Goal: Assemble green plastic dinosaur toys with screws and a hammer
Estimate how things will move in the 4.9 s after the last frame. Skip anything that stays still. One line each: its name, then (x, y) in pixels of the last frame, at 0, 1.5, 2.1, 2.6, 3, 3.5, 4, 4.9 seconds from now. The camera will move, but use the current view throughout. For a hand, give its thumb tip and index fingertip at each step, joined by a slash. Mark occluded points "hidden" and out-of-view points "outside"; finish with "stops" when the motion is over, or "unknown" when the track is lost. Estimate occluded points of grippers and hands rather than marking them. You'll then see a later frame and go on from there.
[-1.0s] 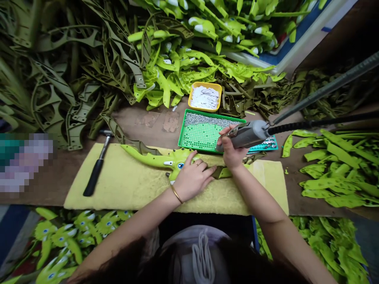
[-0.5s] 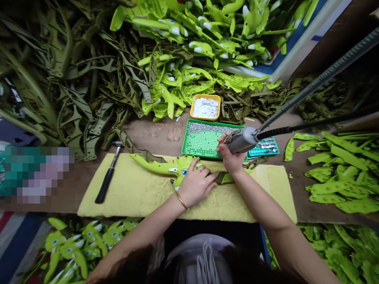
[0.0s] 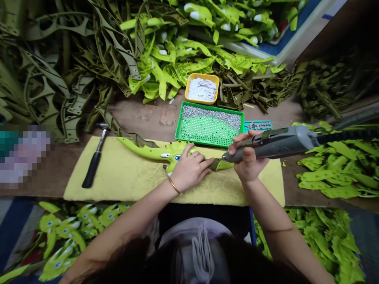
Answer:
gray electric screwdriver: (269, 145) (252, 140) (228, 151) (252, 136) (237, 116) (258, 131) (235, 137) (232, 113)
green dinosaur toy bow: (176, 155) (181, 151) (181, 153) (185, 155) (185, 155) (192, 157) stops
left hand: (211, 169)/(213, 161) (186, 165)/(188, 161) (188, 166)/(189, 162) (189, 174)/(185, 170) (181, 166)/(175, 162) (189, 168)/(183, 165) stops
right hand: (245, 150)/(252, 134) (232, 149)/(235, 126) (204, 168)/(208, 142) (217, 142)/(226, 123) (214, 118)/(221, 109) (230, 137)/(238, 118) (207, 148)/(216, 128) (209, 114)/(221, 97)

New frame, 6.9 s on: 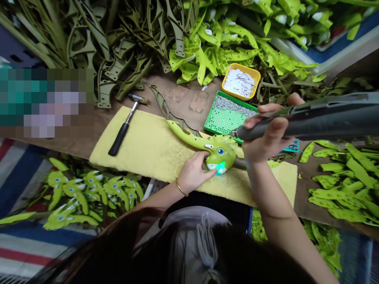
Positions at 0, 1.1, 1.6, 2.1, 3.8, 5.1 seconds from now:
gray electric screwdriver: (308, 122) (260, 149) (263, 158) (265, 166) (268, 161) (239, 127)
green dinosaur toy bow: (220, 151) (212, 151) (212, 157) (215, 154) (217, 153) (207, 149)
left hand: (213, 171)/(210, 158) (194, 133)/(186, 131) (198, 139)/(193, 142) (201, 138)/(195, 139) (210, 148)/(196, 142) (196, 139)/(189, 135)
right hand: (272, 125)/(285, 104) (225, 155)/(239, 129) unknown

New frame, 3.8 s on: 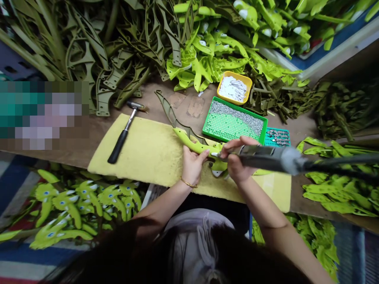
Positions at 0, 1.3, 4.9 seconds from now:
gray electric screwdriver: (266, 159) (229, 132) hidden
green dinosaur toy bow: (217, 154) (207, 150) (87, 205)
left hand: (210, 150)/(196, 144) (196, 142)/(188, 138) (79, 238)/(71, 215)
right hand: (232, 158)/(243, 136) (207, 136)/(214, 121) (296, 157)/(295, 145)

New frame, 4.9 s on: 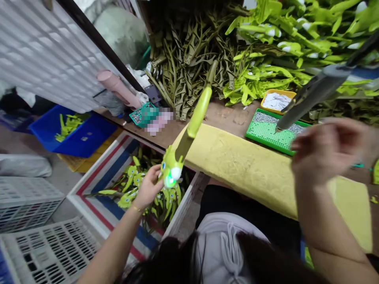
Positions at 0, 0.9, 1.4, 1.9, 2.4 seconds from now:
green dinosaur toy bow: (172, 164) (176, 145) (158, 173) (163, 183) (174, 174)
black-handled hammer: (193, 126) (193, 126) (201, 127) (213, 147) (211, 159)
left hand: (169, 178)/(164, 168) (175, 161)/(175, 157) (155, 188)/(149, 181) (158, 195)/(149, 187) (171, 185)/(163, 178)
right hand: (331, 130)/(330, 122) (180, 153)/(183, 148) (200, 136)/(199, 130) (218, 152)/(214, 145) (219, 170)/(213, 160)

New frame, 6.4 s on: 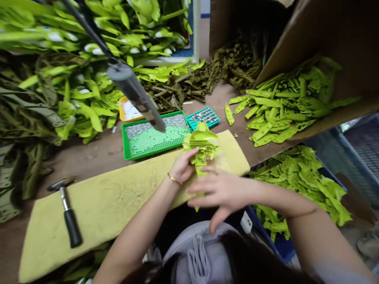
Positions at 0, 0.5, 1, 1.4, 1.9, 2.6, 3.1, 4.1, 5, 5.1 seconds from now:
lime green dinosaur shell half: (203, 147) (189, 160) (180, 151) (176, 151) (180, 153) (174, 152) (179, 153) (186, 170) (186, 166) (188, 166)
olive plastic bow limb: hidden hidden hidden hidden hidden hidden hidden hidden (14, 182) (70, 185)
left hand: (200, 149)/(207, 149) (184, 159)/(189, 155) (182, 157)/(178, 150) (183, 158)/(177, 152) (183, 159)/(178, 154) (182, 160)/(177, 151) (183, 159)/(177, 153) (71, 177)/(66, 165) (95, 183)/(78, 160) (143, 179)/(142, 161)
right hand: (203, 193)/(195, 185) (200, 124)/(199, 123) (190, 144)/(190, 143) (185, 143)/(188, 142) (195, 120)/(195, 121) (185, 148)/(186, 147) (198, 157)/(195, 155) (189, 173)/(192, 168) (188, 171)/(189, 169) (188, 171)/(189, 170)

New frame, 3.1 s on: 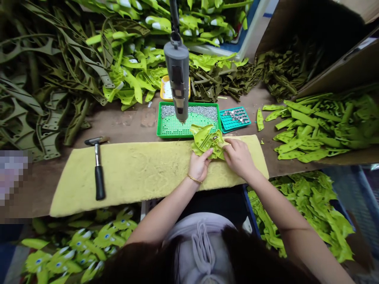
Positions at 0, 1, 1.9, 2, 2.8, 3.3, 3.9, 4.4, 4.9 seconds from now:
lime green dinosaur shell half: (209, 143) (211, 161) (213, 158) (215, 158) (223, 157) (216, 160) (211, 153) (206, 157) (218, 154)
olive plastic bow limb: hidden hidden (96, 126) (126, 142) (173, 155) (172, 150) (176, 149) (172, 156) (173, 156)
left hand: (216, 149)/(208, 143) (117, 137)/(116, 124) (147, 147)/(140, 122) (180, 157)/(183, 140) (210, 162)/(212, 152) (209, 162)/(213, 152) (166, 157)/(159, 153) (173, 161)/(164, 151) (210, 162)/(209, 160)
right hand: (225, 152)/(222, 149) (215, 165)/(216, 161) (215, 162)/(214, 161) (214, 163)/(213, 162) (220, 168)/(217, 165) (216, 157)/(213, 153) (217, 155)/(213, 151) (211, 156)/(207, 153) (209, 170)/(208, 155)

